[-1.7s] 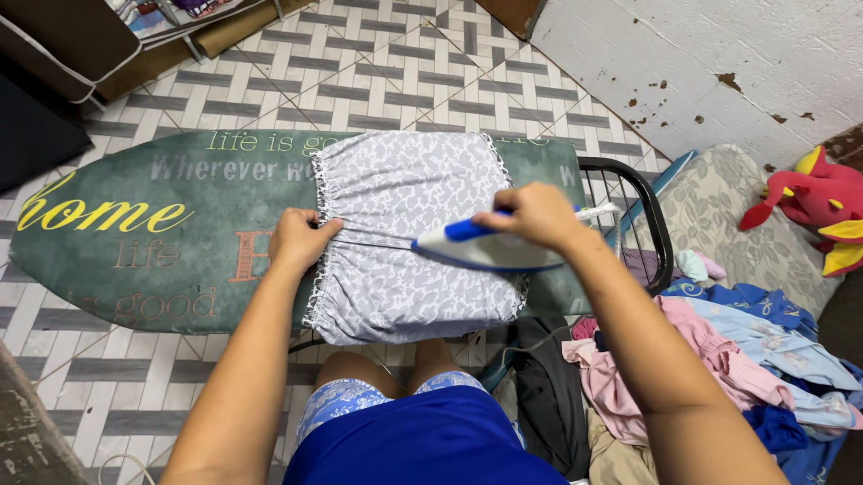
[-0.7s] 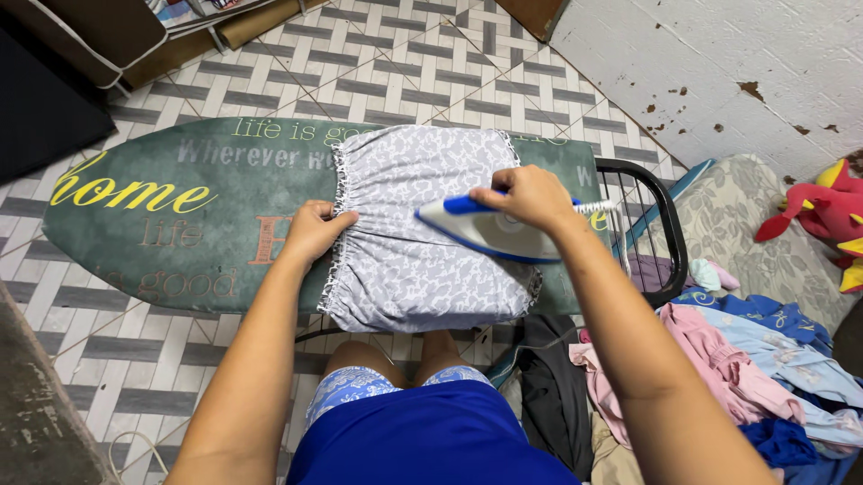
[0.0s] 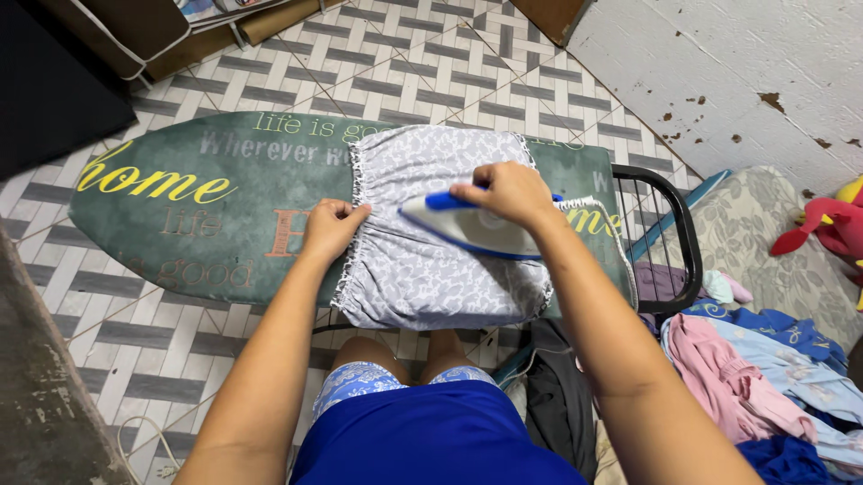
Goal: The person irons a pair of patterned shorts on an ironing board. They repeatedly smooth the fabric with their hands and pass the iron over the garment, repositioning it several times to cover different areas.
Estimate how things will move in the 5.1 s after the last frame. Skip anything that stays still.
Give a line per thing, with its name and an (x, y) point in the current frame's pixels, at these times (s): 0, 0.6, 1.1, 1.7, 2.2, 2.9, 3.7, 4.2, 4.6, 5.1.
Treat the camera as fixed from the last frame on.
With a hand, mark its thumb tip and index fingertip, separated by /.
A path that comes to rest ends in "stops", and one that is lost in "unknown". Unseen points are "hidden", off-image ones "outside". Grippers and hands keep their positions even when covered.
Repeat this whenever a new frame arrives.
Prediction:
blue and white iron: (477, 225) (452, 209) (455, 204) (507, 236) (460, 234) (476, 223) (583, 219) (657, 212) stops
left hand: (368, 212)/(354, 219) (363, 211)/(349, 217) (367, 216)/(351, 223) (370, 219)/(352, 223) (368, 213)/(350, 222) (358, 211)/(351, 219) (352, 210)/(346, 220) (366, 210)/(343, 211) (371, 208)/(345, 195) (373, 201)/(376, 178)
right hand: (452, 193)/(480, 200) (430, 174)/(458, 185) (442, 155)/(469, 174) (489, 201)/(510, 208) (436, 207)/(464, 208) (455, 193)/(485, 201) (577, 192)/(592, 202) (656, 181)/(679, 197) (646, 189)/(674, 181) (520, 180)/(526, 179)

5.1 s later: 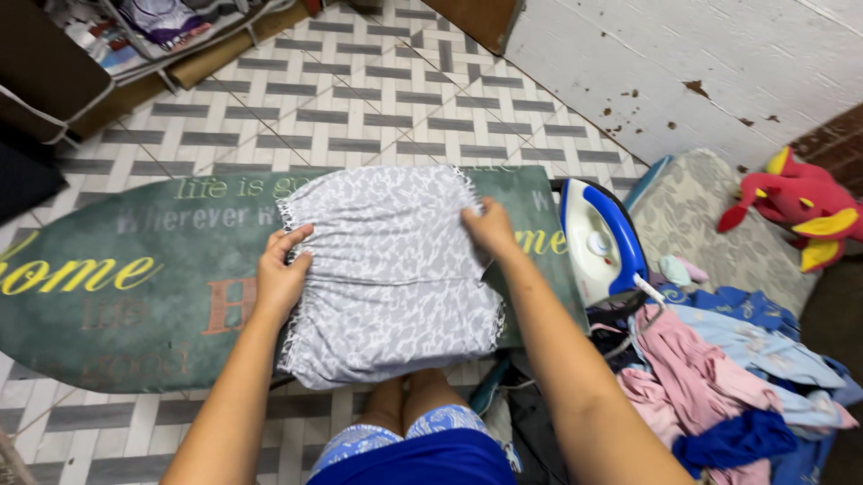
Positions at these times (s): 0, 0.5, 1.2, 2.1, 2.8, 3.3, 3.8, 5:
grey and white patterned shorts: (390, 272) (400, 245) (398, 251) (395, 250) (400, 245) (393, 237) (395, 247) (403, 242)
left hand: (310, 257)/(310, 232) (325, 194)/(306, 158) (326, 221)/(299, 209) (308, 288)/(296, 283) (317, 227)/(313, 209) (319, 262)/(292, 235) (316, 292)/(291, 247) (480, 268)/(475, 228)
right hand: (463, 211)/(470, 208) (489, 145)/(495, 137) (469, 219)/(499, 203) (481, 281)/(503, 266) (476, 185)/(483, 186) (472, 272)/(495, 266) (491, 280)/(515, 260) (600, 213)/(626, 215)

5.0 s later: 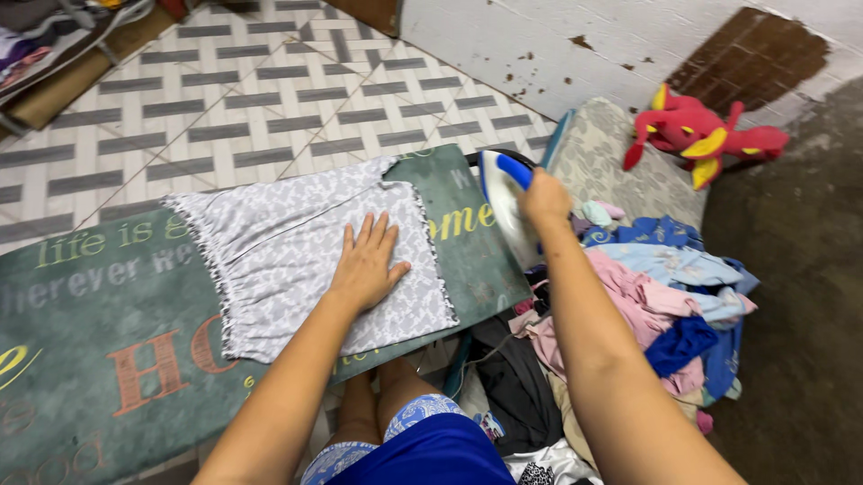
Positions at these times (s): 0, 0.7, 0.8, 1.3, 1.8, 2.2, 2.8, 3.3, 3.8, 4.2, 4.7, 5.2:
blue and white iron: (515, 202) (406, 221) (405, 222) (415, 234) (438, 205) (374, 229) (344, 240) (313, 252) (303, 252) (281, 252) (270, 251) (296, 257)
left hand: (407, 267)/(393, 228) (219, 265)/(191, 265) (220, 270)/(198, 275) (204, 272)/(175, 268) (207, 277)/(185, 268) (213, 268)/(188, 274) (204, 266)/(191, 276) (198, 259)/(189, 272) (204, 260)/(185, 257) (208, 263)/(195, 260) (205, 264)/(186, 260) (206, 269)/(190, 269)
right hand: (512, 184)/(536, 181) (396, 197)/(425, 186) (398, 197)/(431, 191) (407, 209)/(437, 200) (427, 180)/(461, 174) (369, 209)/(405, 195) (340, 222)/(373, 205) (309, 237)/(340, 217) (291, 237)/(333, 220) (262, 233)/(305, 216) (250, 239)/(294, 222) (281, 246)/(314, 224)

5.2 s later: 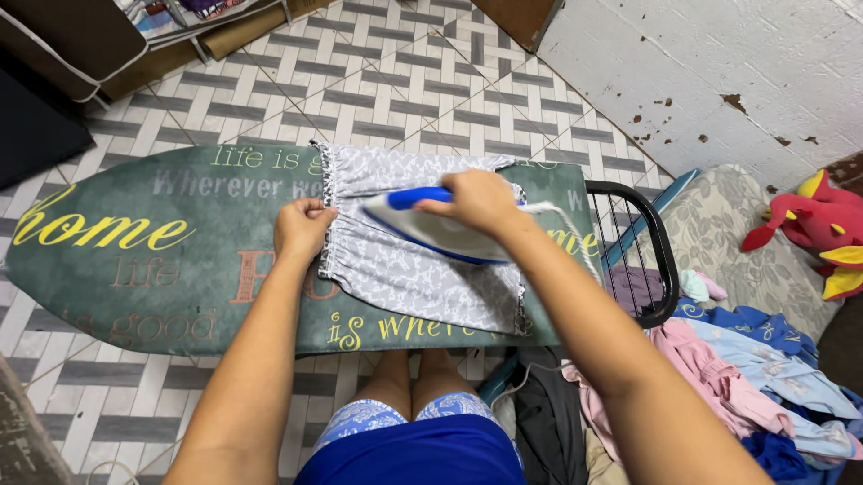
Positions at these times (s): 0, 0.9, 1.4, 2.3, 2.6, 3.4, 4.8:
blue and white iron: (438, 225) (570, 236) (476, 293) (471, 281) (443, 285) (415, 267) (470, 278)
left hand: (335, 213)/(321, 209) (336, 218)/(321, 222) (339, 239)/(322, 243) (329, 233)/(317, 238) stops
right hand: (418, 212)/(447, 202) (565, 205)/(591, 215) (473, 277)/(503, 265) (454, 267)/(485, 253) (430, 273)/(459, 257) (393, 256)/(430, 247) (457, 272)/(486, 257)

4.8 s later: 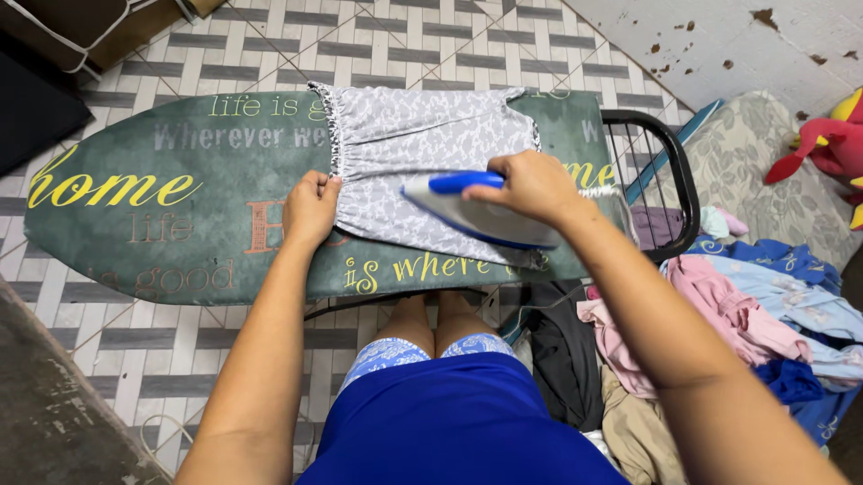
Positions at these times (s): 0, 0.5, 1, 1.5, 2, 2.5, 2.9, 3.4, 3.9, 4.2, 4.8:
blue and white iron: (481, 207) (497, 197) (500, 208) (523, 202) (567, 195) (478, 214) (456, 230) (423, 207) (431, 232) (513, 225) (532, 234)
right hand: (467, 201)/(496, 187) (483, 182)/(518, 175) (489, 196)/(520, 183) (514, 189)/(547, 184) (561, 169)/(588, 178) (474, 198)/(505, 186) (441, 223)/(470, 205) (400, 194)/(439, 184) (411, 222)/(450, 212) (498, 208)/(534, 204) (526, 223)/(551, 207)

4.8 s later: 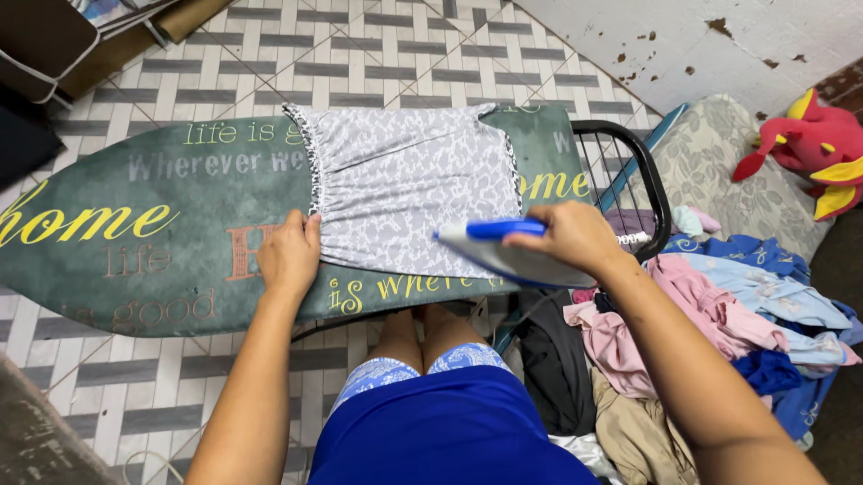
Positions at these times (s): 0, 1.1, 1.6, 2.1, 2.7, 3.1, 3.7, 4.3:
blue and white iron: (515, 252) (588, 208) (538, 206) (547, 207) (621, 194) (620, 187) stops
left hand: (316, 215)/(302, 227) (358, 222)/(345, 196) (492, 252)/(478, 208) (491, 253)/(479, 209) (523, 268)/(517, 221) (477, 239)/(466, 194) (347, 228)/(324, 194) (338, 185)/(311, 173)
right hand: (508, 242)/(532, 224) (587, 188)/(605, 174) (546, 188)/(554, 148) (558, 189)/(567, 150) (626, 177)/(649, 152) (513, 198)/(529, 195) (524, 217)/(541, 209) (497, 143)/(508, 138)

